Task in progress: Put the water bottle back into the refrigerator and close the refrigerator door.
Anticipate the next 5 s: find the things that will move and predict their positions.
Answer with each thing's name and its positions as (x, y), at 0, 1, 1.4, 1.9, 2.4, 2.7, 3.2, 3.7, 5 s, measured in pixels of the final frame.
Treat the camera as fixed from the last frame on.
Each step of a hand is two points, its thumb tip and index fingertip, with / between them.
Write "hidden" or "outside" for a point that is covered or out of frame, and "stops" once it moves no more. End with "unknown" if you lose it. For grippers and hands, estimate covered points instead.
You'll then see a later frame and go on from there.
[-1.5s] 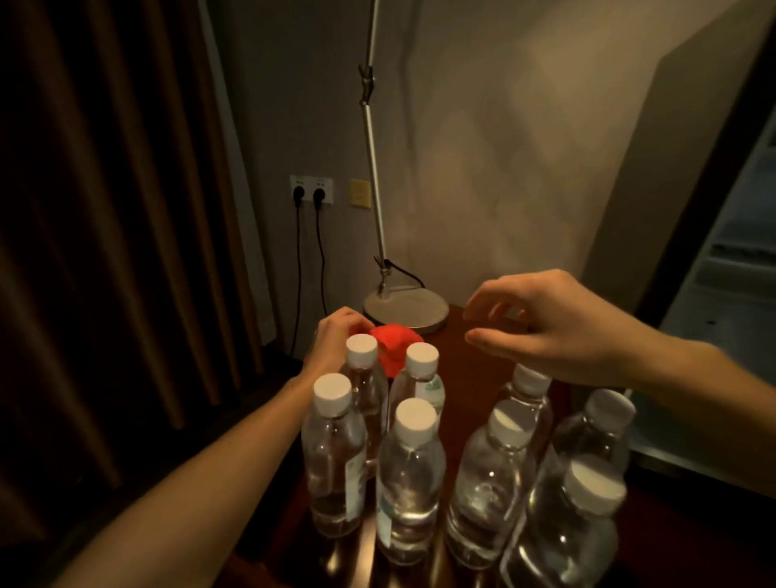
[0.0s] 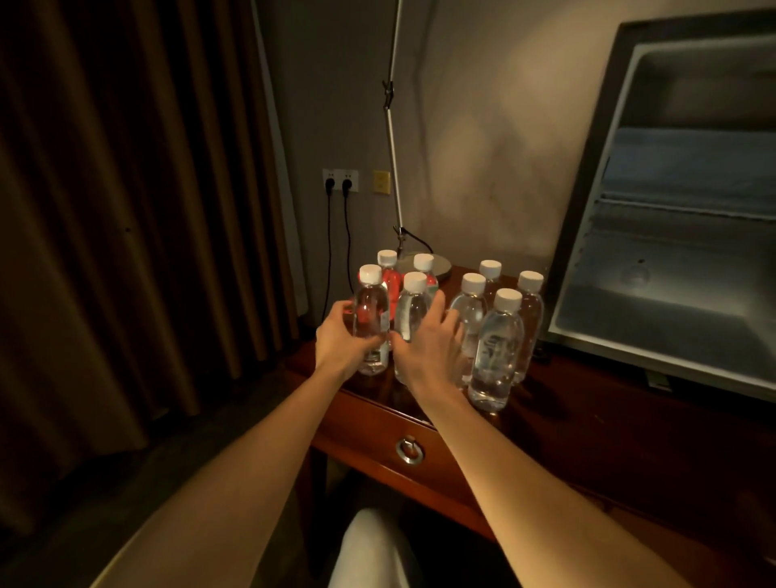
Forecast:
clear water bottle with white cap: (371, 321) (565, 388) (654, 354) (626, 285) (626, 270) (625, 264) (619, 257) (614, 251) (614, 251)
clear water bottle with white cap: (412, 325) (649, 379) (708, 341) (697, 288) (680, 282) (677, 275) (658, 266) (652, 264) (652, 264)
left hand: (390, 336)/(361, 308) (571, 416)/(545, 358) (666, 387)/(634, 335) (640, 310)/(608, 274) (641, 293)/(605, 267) (628, 281)/(610, 269) (620, 277)/(604, 273) (604, 296)/(585, 292) (532, 364)/(478, 334)
right hand: (389, 330)/(444, 288) (621, 356)/(674, 348) (675, 324)/(730, 315) (670, 285)/(711, 265) (659, 281)/(695, 265) (653, 278)/(688, 256) (638, 281)/(662, 272) (633, 285)/(664, 277) (514, 354)/(537, 308)

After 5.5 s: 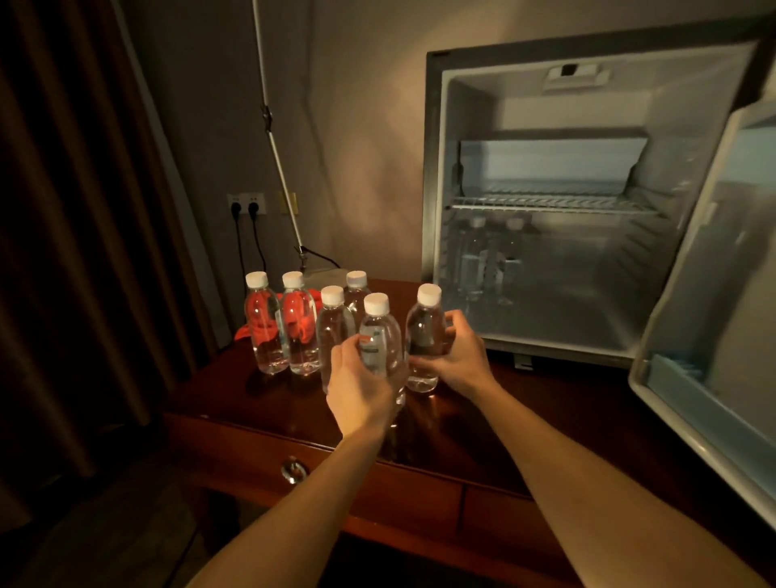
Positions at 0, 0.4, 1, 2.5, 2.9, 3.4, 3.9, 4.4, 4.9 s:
clear water bottle with white cap: (380, 352) (463, 304) (472, 267) (471, 240) stops
clear water bottle with white cap: (424, 338) (528, 293) (511, 269) (508, 241) stops
clear water bottle with white cap: (335, 333) (335, 333) (335, 333) (335, 333) (334, 339) (363, 329) (473, 285) (471, 274) (469, 273)
clear water bottle with white cap: (355, 299) (355, 299) (355, 299) (355, 299) (360, 319) (423, 321) (522, 286) (508, 276) (503, 275)
left hand: (408, 360)/(364, 337) (480, 324)/(454, 294) (491, 282)/(468, 264) (346, 350)/(315, 335) (359, 350)/(330, 329) (384, 339)/(351, 314) (489, 304)/(462, 272) (484, 292)/(459, 279) (480, 293)/(459, 286)
right hand: (405, 363)/(430, 328) (502, 312)/(539, 284) (496, 287)/(517, 269) (369, 350)/(389, 308) (349, 339)/(365, 296) (408, 337)/(435, 299) (503, 297)/(535, 270) (492, 290)/(518, 268) (488, 292)/(513, 270)

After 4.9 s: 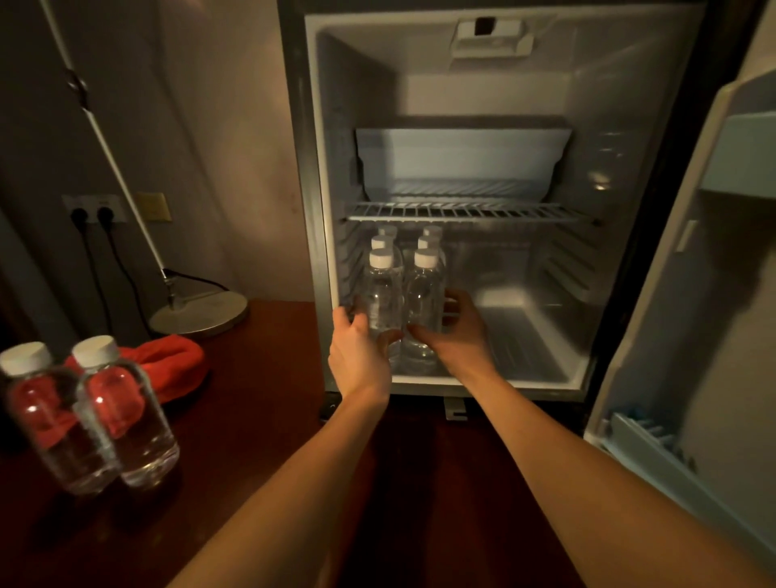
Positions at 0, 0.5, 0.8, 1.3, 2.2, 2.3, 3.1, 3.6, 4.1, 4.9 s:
clear water bottle with white cap: (56, 419) (56, 419) (56, 419) (56, 419) (151, 423) (200, 414) (460, 321) (483, 300) (476, 278) (484, 296)
clear water bottle with white cap: (124, 412) (124, 412) (124, 412) (124, 412) (220, 413) (278, 405) (509, 311) (527, 294) (514, 279) (523, 294)
left hand: (397, 330)/(370, 322) (386, 350)/(360, 325) (304, 392)/(291, 378) (62, 468)/(3, 467) (186, 457)/(141, 400) (232, 455)/(187, 393) (486, 355)/(451, 312) (500, 322)/(459, 291) (488, 307)/(459, 272) (493, 369)/(460, 334)
right hand: (407, 328)/(435, 297) (402, 340)/(443, 305) (374, 387)/(399, 367) (132, 467)/(183, 395) (201, 452)/(238, 399) (260, 445)/(296, 391) (491, 323)/(513, 311) (504, 312)/(533, 300) (495, 296)/(523, 283) (506, 352)/(542, 328)

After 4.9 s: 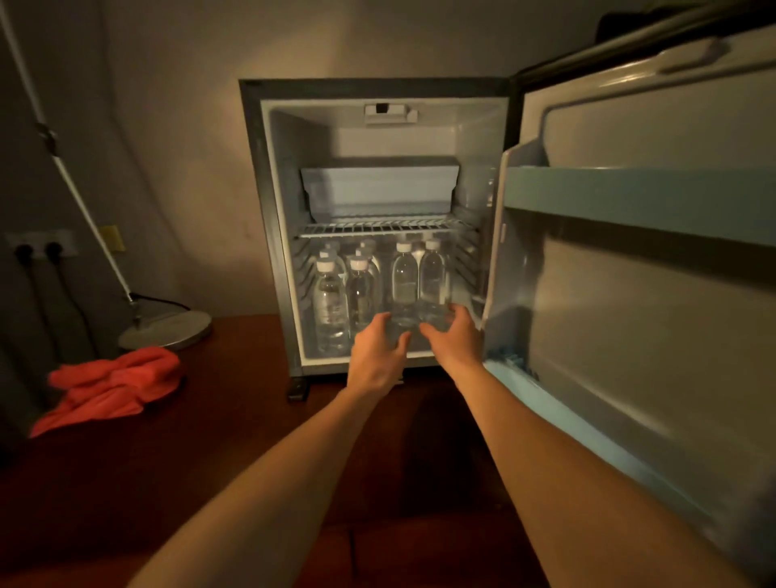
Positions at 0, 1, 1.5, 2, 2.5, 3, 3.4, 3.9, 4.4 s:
mini refrigerator door: (637, 285) (637, 285) (637, 285) (608, 266) (572, 271) (435, 267) (416, 245) stops
left hand: (411, 333)/(389, 314) (403, 416)/(366, 376) (471, 410)/(449, 401) (556, 448)/(529, 441) (563, 440)/(534, 431) (342, 412)/(349, 389) (270, 417)/(250, 331) (315, 383)/(297, 321) (312, 372)/(300, 313)
right hand: (421, 322)/(445, 304) (459, 412)/(469, 351) (620, 443)/(614, 412) outside outside (386, 562)/(388, 457) (305, 424)/(290, 354) (335, 366)/(333, 311) (347, 355)/(335, 301)

